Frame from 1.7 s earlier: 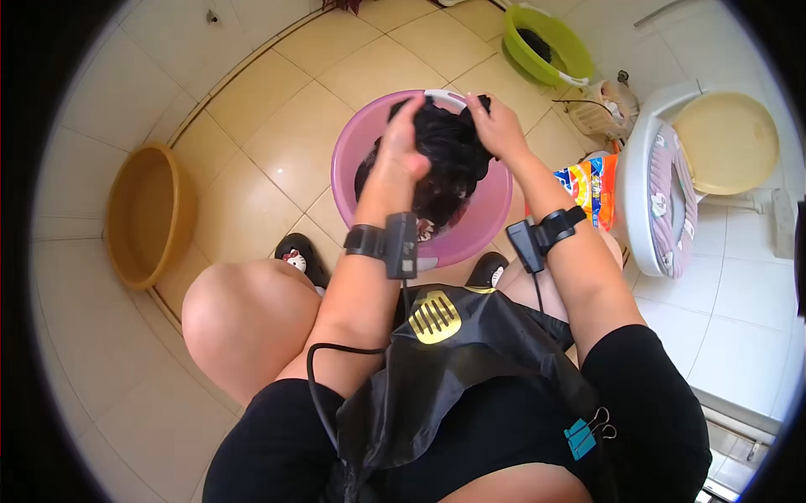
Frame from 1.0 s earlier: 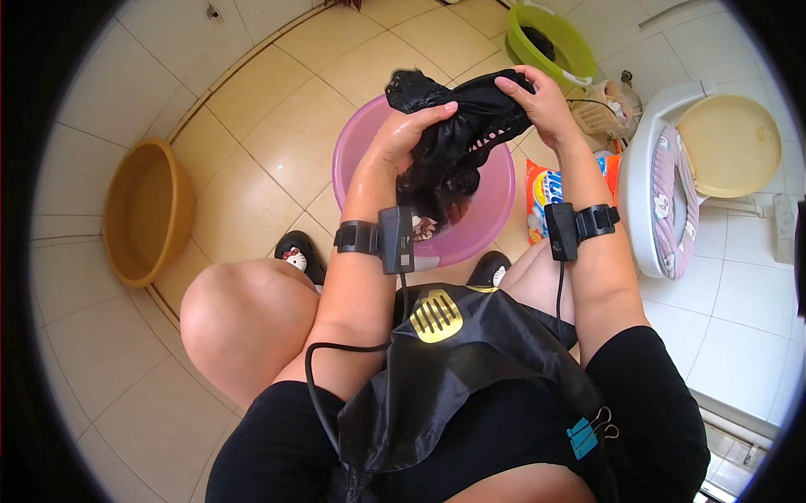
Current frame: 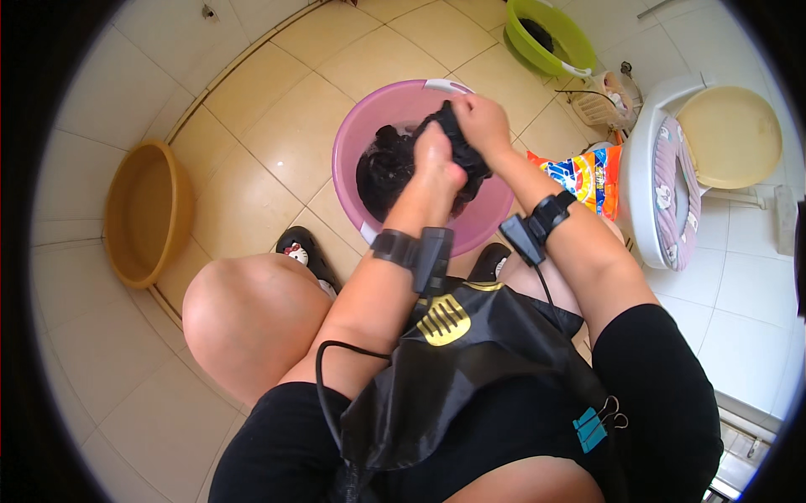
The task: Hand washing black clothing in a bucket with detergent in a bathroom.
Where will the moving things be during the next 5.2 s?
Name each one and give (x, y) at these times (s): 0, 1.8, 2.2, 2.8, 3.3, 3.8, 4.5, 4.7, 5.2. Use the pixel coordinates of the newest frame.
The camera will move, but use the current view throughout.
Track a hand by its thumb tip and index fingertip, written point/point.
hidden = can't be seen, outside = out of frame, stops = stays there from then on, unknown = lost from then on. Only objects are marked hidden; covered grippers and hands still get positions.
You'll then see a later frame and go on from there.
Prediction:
black garment: (461, 151) (451, 162) (436, 156) (437, 162) (436, 145) (422, 145) (412, 151) (447, 149) (444, 139)
left hand: (443, 113)/(460, 114) (418, 116)/(439, 116) (430, 129)/(442, 130) (433, 130)/(448, 127) (404, 97)/(429, 95) (426, 124)/(434, 121) (420, 126)/(433, 123) (432, 111)/(447, 108) (405, 100)/(428, 95)
right hand: (455, 103)/(458, 118) (423, 156)/(434, 136) (426, 142)/(434, 136) (435, 129)/(440, 129) (444, 126)/(444, 108) (429, 151)/(427, 134) (411, 147)/(416, 147) (450, 100)/(456, 113) (479, 112)/(472, 103)

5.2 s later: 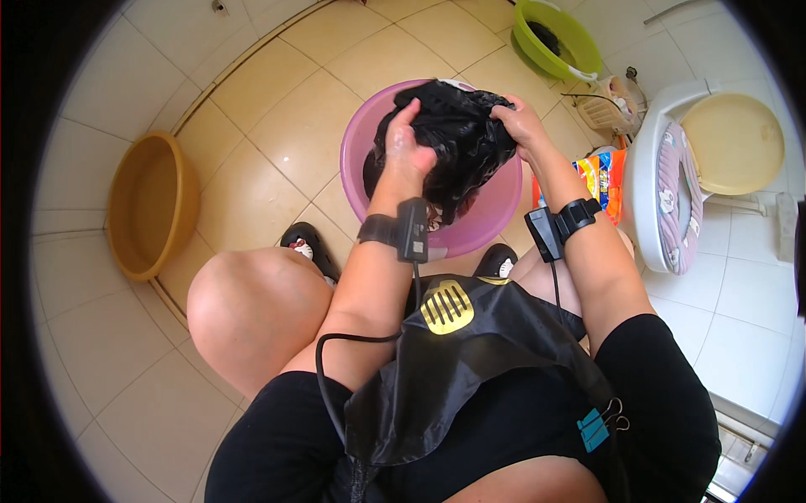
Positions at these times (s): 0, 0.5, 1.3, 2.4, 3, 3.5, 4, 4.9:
black garment: (456, 138) (419, 128) (429, 141) (454, 156) (465, 145) (442, 137) (453, 147) (468, 138)
left hand: (419, 99)/(441, 94) (423, 117)/(437, 120) (420, 127)/(436, 127) (452, 119)/(463, 121) (450, 104)/(463, 107) (419, 101)/(433, 98) (448, 119)/(456, 122) (450, 87)/(460, 93)
right hand: (491, 113)/(484, 104) (422, 170)/(424, 161) (426, 142)/(433, 144) (455, 125)/(458, 129) (460, 107)/(473, 111) (438, 141)/(447, 136) (464, 120)/(465, 131) (480, 101)/(471, 108)

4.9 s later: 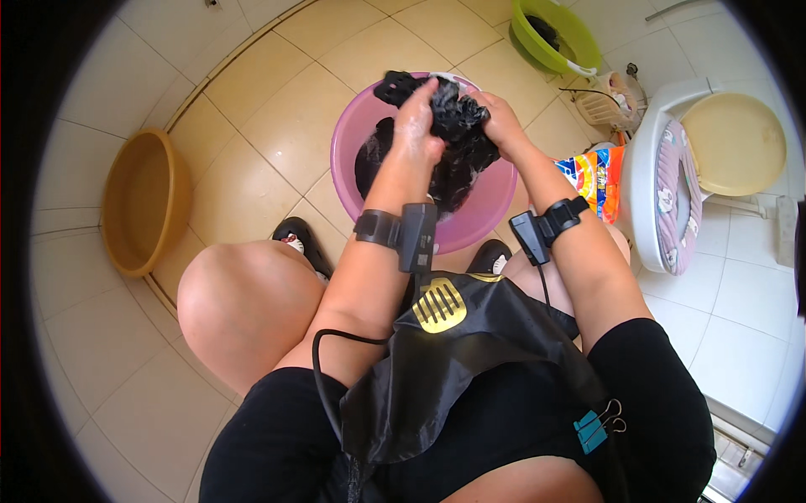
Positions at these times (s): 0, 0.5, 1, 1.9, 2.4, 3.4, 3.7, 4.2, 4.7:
black garment: (456, 132) (436, 111) (435, 118) (392, 133) (443, 150) (411, 138) (452, 144) (444, 132) (449, 145)
left hand: (436, 80)/(448, 86) (344, 69)/(392, 57) (422, 81)/(446, 82) (407, 112)/(419, 118) (439, 125)/(450, 122) (414, 114)/(429, 113) (431, 99)/(453, 103) (414, 98)/(446, 104) (438, 115)/(444, 120)
right hand: (469, 94)/(460, 101) (466, 101)/(449, 95) (464, 93)/(480, 57) (411, 175)/(402, 162) (435, 129)/(439, 122) (422, 127)/(428, 126) (461, 99)/(466, 104) (474, 103)/(459, 89) (447, 113)/(453, 124)

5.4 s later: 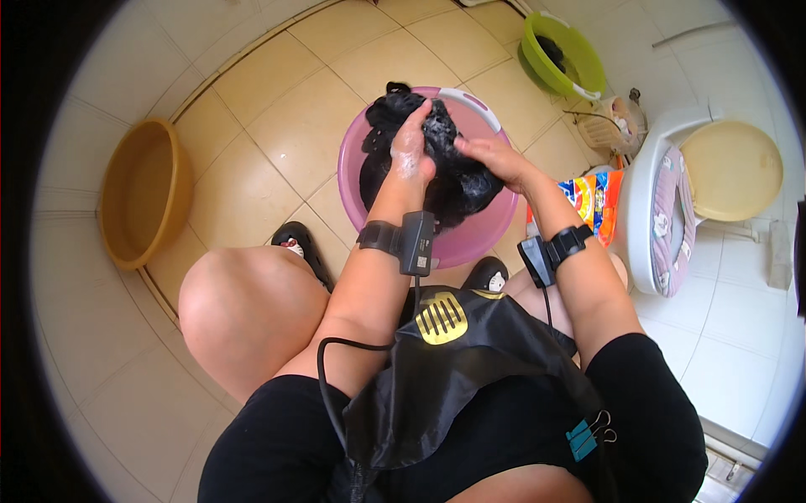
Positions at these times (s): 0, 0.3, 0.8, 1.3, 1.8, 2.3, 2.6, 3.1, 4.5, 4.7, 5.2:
black garment: (443, 157) (458, 163) (451, 171) (460, 137) (445, 124) (434, 155) (438, 160) (430, 158) (436, 159) (461, 161) (462, 171)
left hand: (430, 105)/(443, 109) (438, 127)/(452, 126) (446, 129)/(453, 133) (439, 89)/(459, 92) (361, 71)/(393, 62) (428, 127)/(450, 133) (441, 132)/(457, 135) (445, 131)/(457, 136) (430, 123)/(451, 133) (455, 138)/(470, 138) (455, 134)/(467, 136)
right hand: (463, 136)/(454, 151) (471, 139)/(469, 127) (453, 145)/(457, 150) (483, 116)/(474, 112) (506, 128)/(491, 111) (419, 187)/(428, 181) (450, 146)/(454, 140) (447, 142)/(451, 141) (421, 186)/(431, 175) (459, 144)/(466, 148) (460, 137)/(464, 135)

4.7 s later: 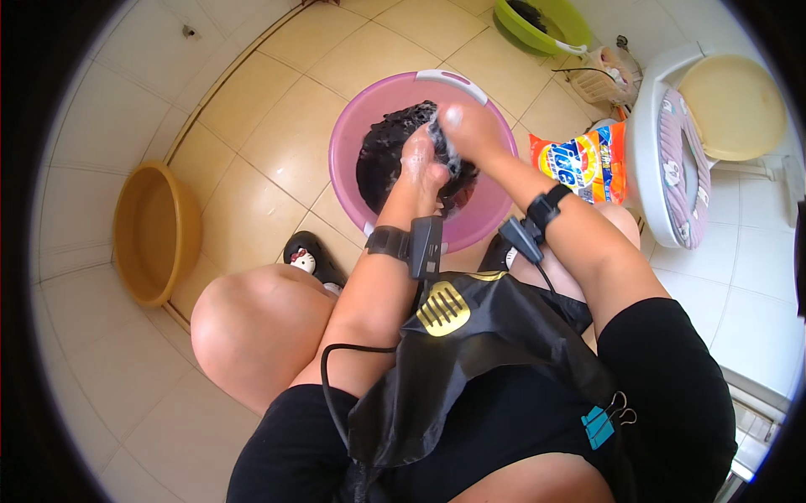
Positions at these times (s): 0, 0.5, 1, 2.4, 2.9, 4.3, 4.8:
black garment: (435, 141) (438, 151) (424, 134) (415, 141) (397, 147) (422, 127) (430, 138)
left hand: (424, 119)/(440, 116) (423, 115)/(436, 114) (385, 91)/(404, 85) (395, 116)/(414, 112) (393, 121)/(407, 119) (420, 117)/(413, 97) (408, 96)/(412, 96)
right hand: (427, 125)/(437, 127) (426, 118)/(431, 114) (429, 112)/(437, 97) (406, 134)/(411, 127) (397, 140)/(402, 135) (438, 138)/(426, 113) (426, 115)/(425, 89)

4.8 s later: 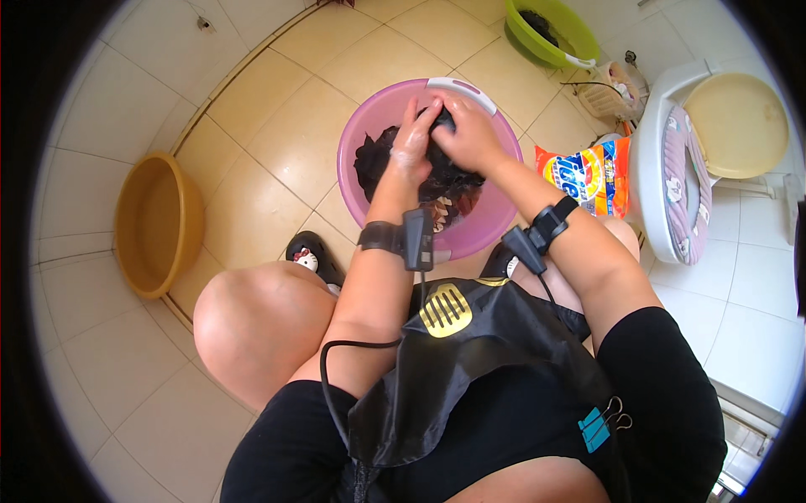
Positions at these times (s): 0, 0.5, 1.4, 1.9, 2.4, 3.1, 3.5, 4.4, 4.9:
black garment: (438, 145) (380, 160) (418, 139) (413, 147) (407, 153) (441, 140) (413, 139) (408, 144) (411, 123)
left hand: (419, 102)/(423, 102) (396, 111)/(414, 124) (367, 71)/(390, 88) (408, 98)/(427, 105) (417, 112)/(431, 115) (401, 89)/(425, 95) (367, 92)/(385, 98) (395, 118)/(415, 117) (375, 93)/(396, 86)
right hand: (436, 122)/(437, 97) (414, 135)/(414, 129) (439, 159)/(434, 135) (414, 158)/(412, 129) (419, 130)/(424, 123) (453, 92)/(460, 88) (420, 161)/(415, 142) (404, 144)/(404, 136) (430, 161)/(421, 150)

